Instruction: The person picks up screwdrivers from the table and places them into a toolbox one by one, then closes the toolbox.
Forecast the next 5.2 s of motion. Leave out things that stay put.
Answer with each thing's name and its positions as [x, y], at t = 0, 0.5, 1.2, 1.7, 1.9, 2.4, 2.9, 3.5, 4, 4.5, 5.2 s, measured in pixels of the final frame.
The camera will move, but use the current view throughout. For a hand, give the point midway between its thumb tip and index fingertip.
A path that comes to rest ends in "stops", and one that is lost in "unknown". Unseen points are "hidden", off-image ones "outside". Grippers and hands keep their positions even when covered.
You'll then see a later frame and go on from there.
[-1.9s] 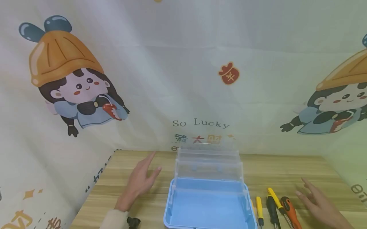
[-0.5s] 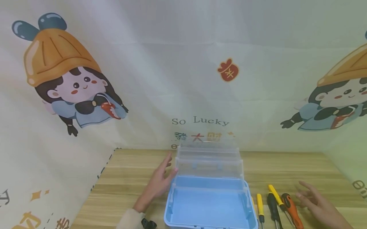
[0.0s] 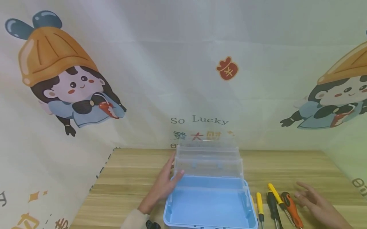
red and black screwdriver: [294, 212] [294, 212] [294, 212] [294, 212] [294, 212] [295, 213] [298, 209] [301, 206] [298, 202] [297, 197] [298, 190]
right hand: [283, 182] [279, 184] [275, 188] [274, 190] [274, 190] [274, 189] [278, 185] [281, 181] [279, 177] [281, 172] [279, 165]

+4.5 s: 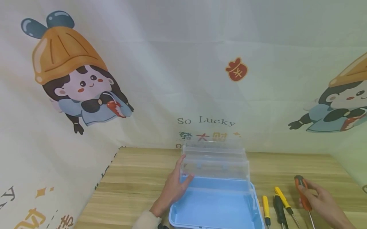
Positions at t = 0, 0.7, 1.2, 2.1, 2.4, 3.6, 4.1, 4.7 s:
red and black screwdriver: [306, 202] [307, 194] [303, 190] [292, 183] [288, 180] [267, 174] [260, 173] [250, 172]
right hand: [288, 175] [287, 168] [282, 166] [271, 162] [268, 161] [245, 159] [238, 159] [228, 161]

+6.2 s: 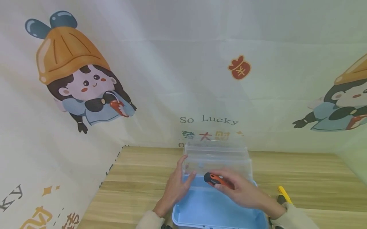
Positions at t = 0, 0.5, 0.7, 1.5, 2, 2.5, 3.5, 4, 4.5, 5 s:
red and black screwdriver: [227, 184] [219, 191] [217, 194] [215, 200] [213, 204] [213, 208] [213, 210] stops
right hand: [204, 175] [196, 183] [195, 185] [193, 191] [191, 196] [191, 201] [192, 203] stops

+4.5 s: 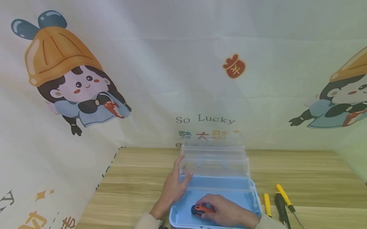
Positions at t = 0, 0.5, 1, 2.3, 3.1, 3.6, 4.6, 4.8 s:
right hand: [192, 205] [192, 205] [192, 204] [193, 200] [196, 202] [207, 196] [236, 186] [242, 187]

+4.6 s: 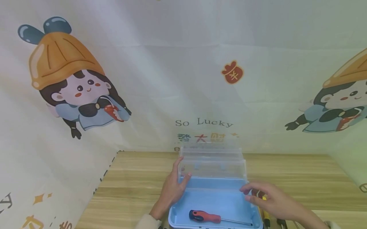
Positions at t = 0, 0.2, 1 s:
right hand: [234, 189] [241, 189] [262, 196]

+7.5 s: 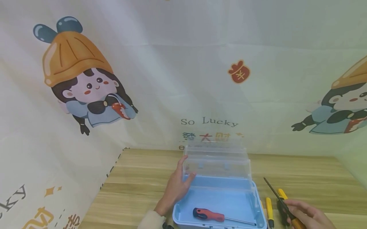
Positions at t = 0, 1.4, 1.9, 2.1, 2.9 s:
orange-handled screwdriver with dark shaft: [284, 205] [275, 198] [269, 195] [266, 194] [251, 193]
right hand: [271, 199] [261, 190] [257, 187] [254, 187] [240, 186]

